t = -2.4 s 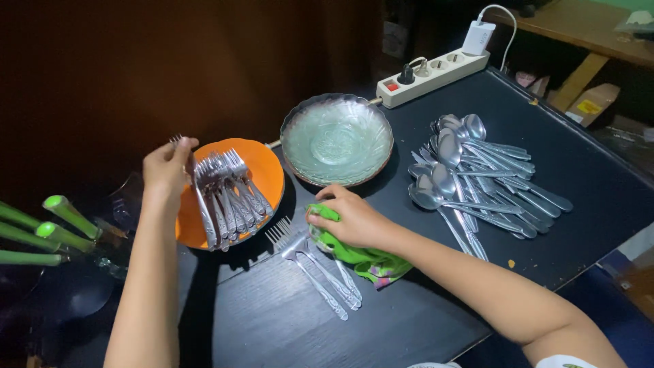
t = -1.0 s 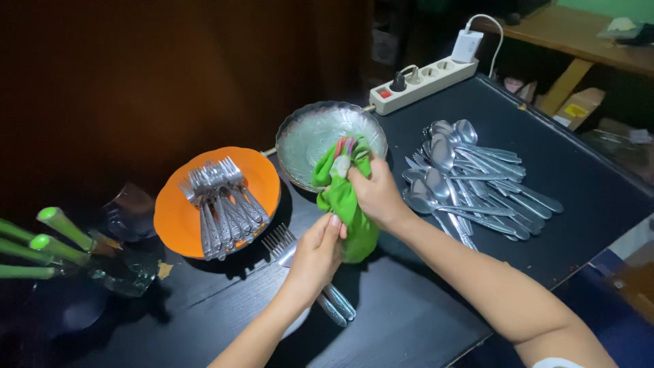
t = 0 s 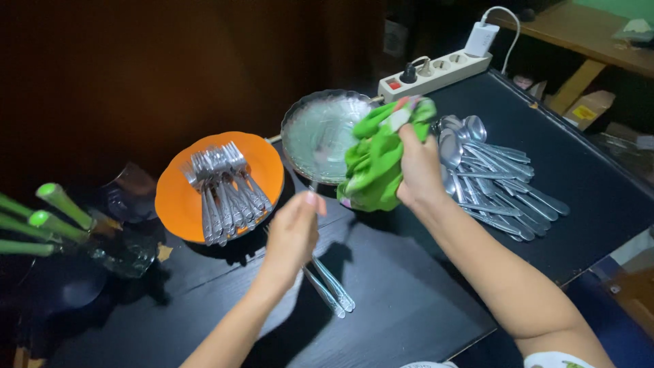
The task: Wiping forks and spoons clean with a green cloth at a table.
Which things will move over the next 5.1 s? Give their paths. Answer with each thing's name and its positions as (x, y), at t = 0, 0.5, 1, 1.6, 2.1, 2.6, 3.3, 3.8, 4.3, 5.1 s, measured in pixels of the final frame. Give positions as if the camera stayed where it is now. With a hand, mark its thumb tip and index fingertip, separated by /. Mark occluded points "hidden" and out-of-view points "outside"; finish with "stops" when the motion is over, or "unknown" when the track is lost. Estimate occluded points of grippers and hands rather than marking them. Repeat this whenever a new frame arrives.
green cloth: (380, 155) (342, 231) (341, 258) (347, 263) (367, 211) (366, 219) (361, 183) (344, 194) (343, 210) (348, 234)
metal fork: (311, 196) (324, 183) (303, 206) (221, 202) hidden hidden hidden hidden hidden hidden
metal fork: (323, 271) (323, 271) (323, 271) (323, 271) (335, 222) (317, 245) (320, 205) (332, 207) (330, 208) (319, 188)
metal fork: (320, 273) (320, 273) (320, 273) (320, 273) (340, 223) (328, 244) (334, 284) stops
left hand: (312, 197)/(326, 214) (305, 184)/(291, 153) (289, 176)/(296, 188) (205, 158)/(193, 152) (294, 181)/(305, 183) (337, 237)/(330, 243) (313, 196)/(324, 217) (333, 213)/(337, 238) (330, 210)/(334, 234) (305, 191)/(294, 157)
right hand: (395, 118)/(402, 124) (311, 189)/(317, 206) (304, 215)/(314, 232) (292, 245)/(294, 218) (332, 174)/(341, 175) (329, 185)/(337, 187) (371, 130)/(351, 137) (337, 167)/(328, 164) (341, 185)/(335, 171) (312, 190)/(325, 217)

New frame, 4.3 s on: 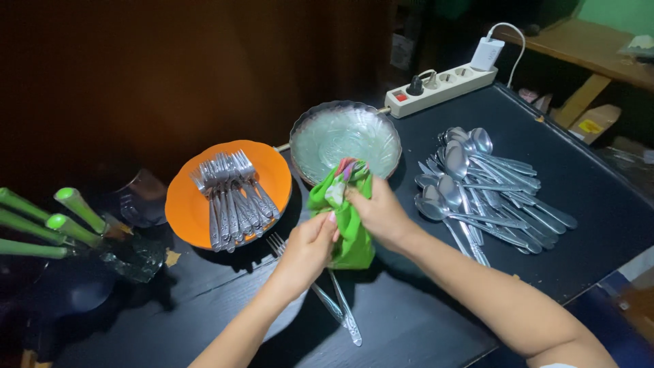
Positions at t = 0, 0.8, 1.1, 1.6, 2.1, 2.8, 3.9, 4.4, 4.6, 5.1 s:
green cloth: (345, 215) (351, 239) (351, 267) (361, 263) (367, 258) (354, 201) (379, 163) (357, 218) (344, 257) (344, 273)
metal fork: (333, 213) (324, 193) (292, 206) (233, 168) (231, 190) hidden hidden hidden hidden hidden
metal fork: (339, 291) (339, 291) (339, 291) (339, 291) (339, 291) (333, 214) (337, 208) (346, 180) (309, 209) (286, 206)
left hand: (332, 214)/(336, 239) (310, 195)/(299, 161) (253, 156)/(272, 159) (199, 126)/(202, 132) (228, 158)/(217, 143) (332, 225)/(336, 245) (332, 225)/(334, 245) (325, 207)/(311, 180) (304, 184)/(318, 176) (251, 155)/(270, 158)
right hand: (344, 190)/(338, 176) (316, 194)/(329, 222) (302, 228)/(326, 252) (320, 230)/(331, 239) (314, 233)/(319, 226) (377, 140)/(335, 159) (397, 132)/(405, 138) (340, 182)/(334, 185) (307, 222)/(313, 240) (305, 237)/(314, 255)

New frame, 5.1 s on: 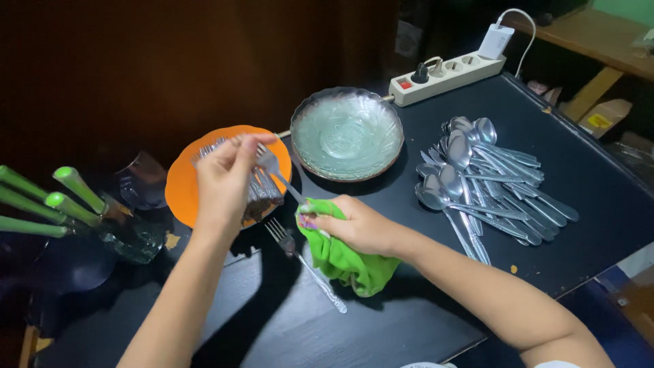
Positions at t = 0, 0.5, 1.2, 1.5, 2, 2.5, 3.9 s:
green cloth: (345, 256) (350, 268) (361, 196) (371, 180) (358, 182) (355, 190) (348, 248)
metal fork: (289, 187) (237, 184) hidden hidden hidden hidden hidden
metal fork: (308, 268) (308, 268) (336, 189) (326, 181) (355, 195) (347, 195) (296, 187)
left hand: (255, 134)/(273, 138) (222, 135)/(216, 125) (308, 178)/(324, 178) (328, 192)/(347, 200) (349, 200)/(347, 226) (344, 198)/(342, 223) (264, 141)/(269, 150)
right hand: (307, 219)/(316, 237) (304, 252)/(295, 244) (341, 148)/(330, 153) (383, 121)/(376, 138) (358, 145)/(364, 166) (347, 158)/(341, 159) (315, 222)/(324, 231)

